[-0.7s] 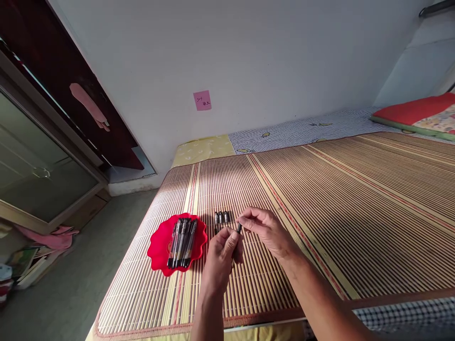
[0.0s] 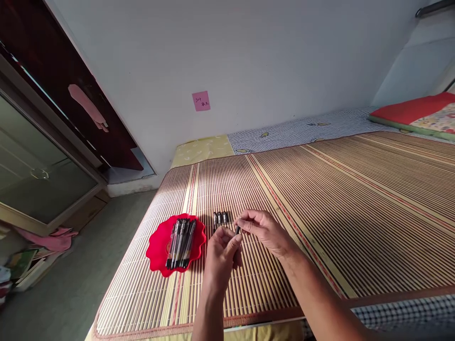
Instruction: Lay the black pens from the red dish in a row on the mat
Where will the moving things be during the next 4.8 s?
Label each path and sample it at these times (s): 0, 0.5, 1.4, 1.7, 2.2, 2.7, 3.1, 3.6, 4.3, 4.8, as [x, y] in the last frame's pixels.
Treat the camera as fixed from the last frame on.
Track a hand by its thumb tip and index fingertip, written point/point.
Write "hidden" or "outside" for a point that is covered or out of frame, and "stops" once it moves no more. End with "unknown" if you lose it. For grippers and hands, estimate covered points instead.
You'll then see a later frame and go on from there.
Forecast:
black pen (clear barrel): [235, 237] [238, 243] [235, 242] [235, 247] [223, 244] [224, 244] [226, 248] [230, 240] [212, 240] [229, 231]
thin pen ink refill: hidden hidden hidden [248, 224] [245, 225] [245, 225] [248, 224] [247, 223] [247, 240] [241, 243]
left hand: [242, 232]/[235, 242] [242, 232]/[246, 245] [239, 233]/[243, 245] [241, 241]/[240, 253] [237, 238]/[235, 241] [238, 238]/[235, 244] [241, 239]/[238, 244] [244, 232]/[242, 236] [218, 228]/[222, 232] [241, 234]/[237, 229]
right hand: [235, 222]/[233, 225] [240, 218]/[236, 223] [239, 223]/[240, 229] [254, 210]/[259, 218] [250, 209]/[255, 217] [252, 208]/[248, 211] [253, 211]/[246, 214] [247, 204]/[243, 208] [234, 222]/[239, 225] [229, 229]/[236, 232]

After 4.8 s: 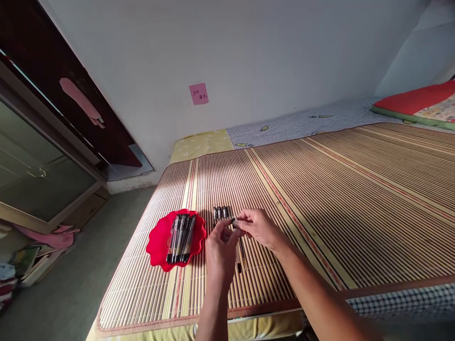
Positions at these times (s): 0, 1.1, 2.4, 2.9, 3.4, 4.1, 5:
black pen (clear barrel): [228, 225] [229, 239] stops
thin pen ink refill: [240, 237] [243, 235] [252, 256] [252, 256] [256, 230] [233, 233] [235, 239]
left hand: [241, 228]/[237, 223] [222, 241]/[229, 234] unknown
right hand: [229, 223]/[236, 226] [241, 235]/[237, 228] unknown

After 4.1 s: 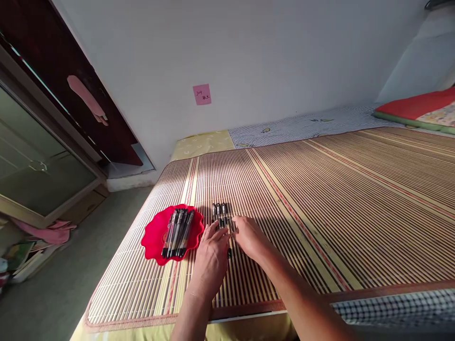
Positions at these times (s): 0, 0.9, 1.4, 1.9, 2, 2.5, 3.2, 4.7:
right hand: [236, 233]/[230, 227] [242, 252]/[233, 237] [238, 251]/[238, 246] [238, 256]/[239, 247] [238, 255]/[239, 247] [237, 254]/[238, 247] [237, 254]/[235, 244] [243, 237]/[231, 239]

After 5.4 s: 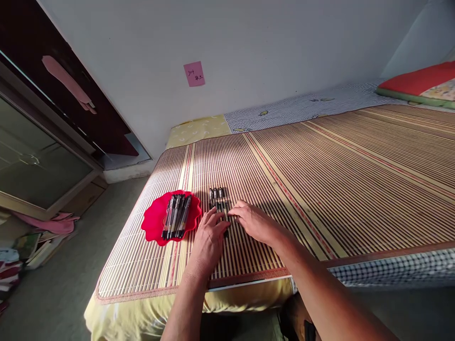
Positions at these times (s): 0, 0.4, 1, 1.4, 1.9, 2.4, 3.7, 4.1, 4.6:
black pen (clear barrel): hidden hidden hidden hidden hidden [162, 219] [235, 202] [234, 208] [222, 214]
black pen cap: hidden hidden hidden hidden hidden hidden [240, 188] [242, 190] [307, 170]
left hand: [221, 226]/[234, 223] [218, 226]/[230, 220] [221, 226]/[233, 222] [221, 226]/[232, 220] [179, 220]/[184, 217] [162, 213]/[163, 215] [243, 203]/[232, 207] [241, 204]/[240, 210] [230, 209]/[229, 219]
right hand: [239, 218]/[226, 217] [238, 218]/[225, 215] [240, 217]/[226, 215] [239, 218]/[227, 215] [222, 243]/[221, 252] [200, 308]/[205, 304] [240, 190]/[237, 194] [237, 192]/[239, 196] [289, 166]/[293, 176]

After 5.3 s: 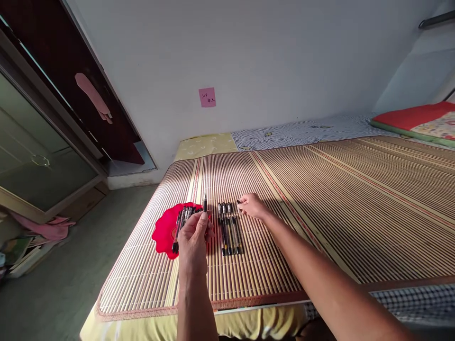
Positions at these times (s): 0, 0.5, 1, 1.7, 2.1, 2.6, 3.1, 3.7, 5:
black pen (clear barrel): [205, 220] [209, 219] [209, 220] [210, 220] [211, 220] [232, 223] [241, 232] [244, 224] [244, 239]
left hand: [209, 211]/[211, 212] [212, 210]/[215, 213] [212, 210]/[215, 214] [214, 212]/[216, 215] [215, 213]/[215, 215] [239, 219]/[236, 220] [247, 218]/[246, 229] [252, 220]/[243, 230] [249, 226]/[252, 243]
right hand: [236, 206]/[238, 207] [244, 216]/[237, 202] [238, 215]/[234, 205] [239, 215]/[232, 200] [232, 195]/[227, 189] [238, 203]/[239, 209] [245, 204]/[242, 210] [247, 202]/[246, 208] [269, 191]/[266, 193]

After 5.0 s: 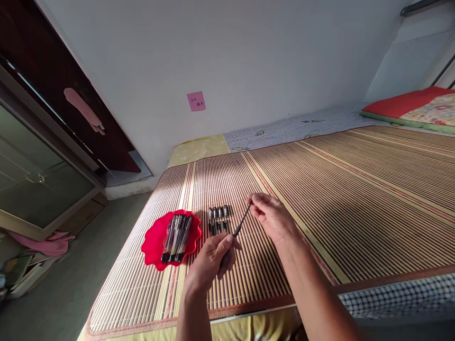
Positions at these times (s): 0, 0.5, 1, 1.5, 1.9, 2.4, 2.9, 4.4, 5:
black pen (clear barrel): [230, 246] [215, 240] [221, 238] [216, 236] [221, 225] [210, 235] [211, 237] [222, 224] [222, 233]
thin pen ink refill: [245, 216] [233, 219] [231, 218] [238, 230] [238, 232] [244, 233] [246, 236] hidden [291, 231]
left hand: [233, 234]/[239, 250] [229, 229]/[226, 240] [233, 229]/[226, 242] [215, 221]/[224, 226] [227, 225]/[229, 231] [212, 222]/[213, 225] [216, 224]/[214, 231] [231, 228]/[229, 235] [229, 229]/[226, 234]
right hand: [252, 196]/[251, 197] [236, 201]/[236, 203] [233, 201]/[229, 203] [231, 208]/[232, 211] [226, 212]/[226, 214] [238, 222]/[240, 225] [239, 226]/[239, 229] [219, 210]/[225, 220] [220, 218]/[225, 225]

